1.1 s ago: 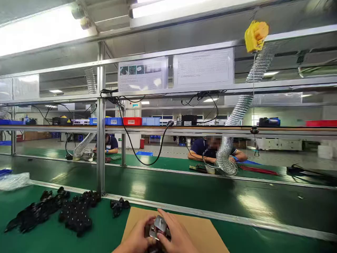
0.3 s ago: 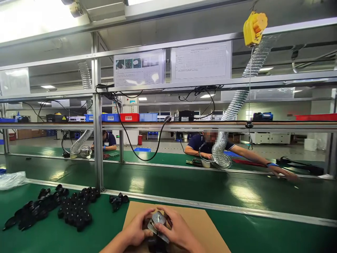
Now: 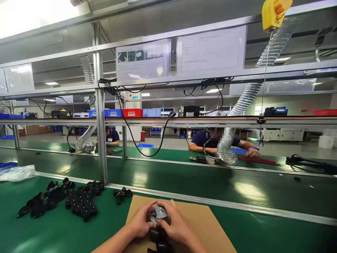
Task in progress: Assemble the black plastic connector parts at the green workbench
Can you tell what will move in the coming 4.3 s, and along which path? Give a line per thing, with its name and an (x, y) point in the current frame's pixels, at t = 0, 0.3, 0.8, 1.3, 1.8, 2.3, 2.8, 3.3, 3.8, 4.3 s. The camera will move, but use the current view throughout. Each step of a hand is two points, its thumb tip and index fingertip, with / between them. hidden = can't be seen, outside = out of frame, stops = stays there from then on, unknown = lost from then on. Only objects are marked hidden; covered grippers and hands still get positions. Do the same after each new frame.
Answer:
small square metal block: (161, 212) (160, 211) (160, 214) (161, 207) (161, 214) (161, 210) hidden hidden hidden (219, 237)
rectangular slotted metal fixture: (153, 219) (153, 217) (154, 223) (153, 216) (154, 223) (152, 216) (162, 222) (159, 218) (135, 211) (135, 211)
bunch of assembled black connectors: (160, 242) (160, 242) (160, 242) (160, 242) (160, 242) (160, 242) (160, 242) (160, 242) outside outside
assembled black connector: hidden hidden hidden hidden hidden hidden (158, 216) (151, 208) hidden hidden
left hand: (155, 229)/(158, 202) (157, 228)/(158, 201) (154, 230)/(158, 201) (156, 223)/(155, 199) (156, 229)/(158, 199) (158, 223)/(155, 197) (161, 219)/(159, 199) (152, 212)/(155, 202) outside/(163, 222) unknown
right hand: (160, 222)/(155, 207) (162, 222)/(158, 206) (168, 228)/(156, 210) (161, 218)/(160, 204) (166, 229)/(154, 209) (158, 222)/(156, 202) (179, 217)/(178, 208) (169, 215)/(168, 217) (194, 228)/(191, 223) outside/(161, 245)

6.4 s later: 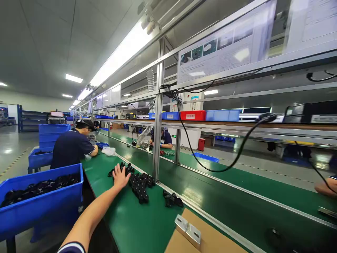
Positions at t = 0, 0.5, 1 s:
handful of black connector housings: (116, 174) (120, 171) (116, 194)
left hand: (130, 173)/(126, 167) (125, 172)/(123, 170) (120, 195)/(121, 188)

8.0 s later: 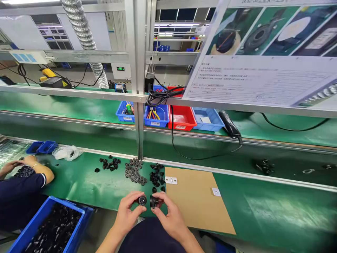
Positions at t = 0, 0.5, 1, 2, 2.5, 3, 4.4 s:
round black connector cap: (142, 200) (146, 215) (154, 215) (154, 209) (140, 193) hidden hidden
black connector housing: (154, 202) (155, 218) (162, 217) (163, 210) (144, 194) (157, 190) hidden
left hand: (145, 206)/(145, 196) (148, 221)/(151, 208) (159, 222)/(161, 209) (158, 211)/(158, 202) (138, 197)/(141, 191) unknown
right hand: (154, 207)/(152, 198) (156, 224)/(152, 213) (163, 221)/(160, 214) (162, 213)/(158, 203) (144, 195)/(144, 199) (156, 194)/(157, 188) (154, 191)/(152, 182)

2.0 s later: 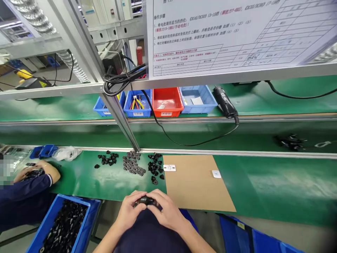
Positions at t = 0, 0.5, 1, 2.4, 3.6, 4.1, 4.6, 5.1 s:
round black connector cap: (143, 201) (137, 184) hidden hidden hidden hidden hidden hidden
black connector housing: (151, 202) (141, 184) (155, 179) hidden hidden hidden hidden hidden
round black connector cap: hidden hidden hidden (130, 184) (125, 185) (122, 191) (120, 190) (120, 194)
black connector housing: hidden hidden hidden (150, 173) (131, 185) (128, 191) (126, 190) (128, 194)
left hand: (146, 203)/(147, 194) (135, 188)/(137, 182) unknown
right hand: (150, 204)/(146, 196) (140, 185)/(141, 189) (154, 182)/(154, 177) (152, 179)/(149, 172) (128, 188)/(131, 183) (131, 194)/(127, 188) (128, 194)/(125, 190) (128, 192)/(128, 193)

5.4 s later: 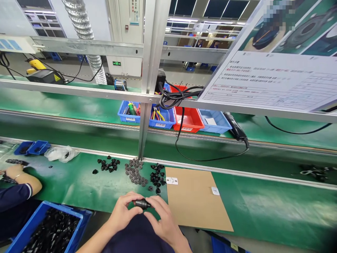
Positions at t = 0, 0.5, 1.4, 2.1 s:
round black connector cap: (139, 203) (140, 202) (146, 206) (146, 223)
black connector housing: (146, 204) (146, 202) (152, 206) (154, 228)
left hand: (144, 209)/(144, 200) (142, 207)/(144, 199) (147, 205)/(149, 201) (149, 229)/(151, 218)
right hand: (148, 212)/(145, 201) (144, 203)/(142, 201) (155, 214)/(151, 202) (151, 233)/(150, 223)

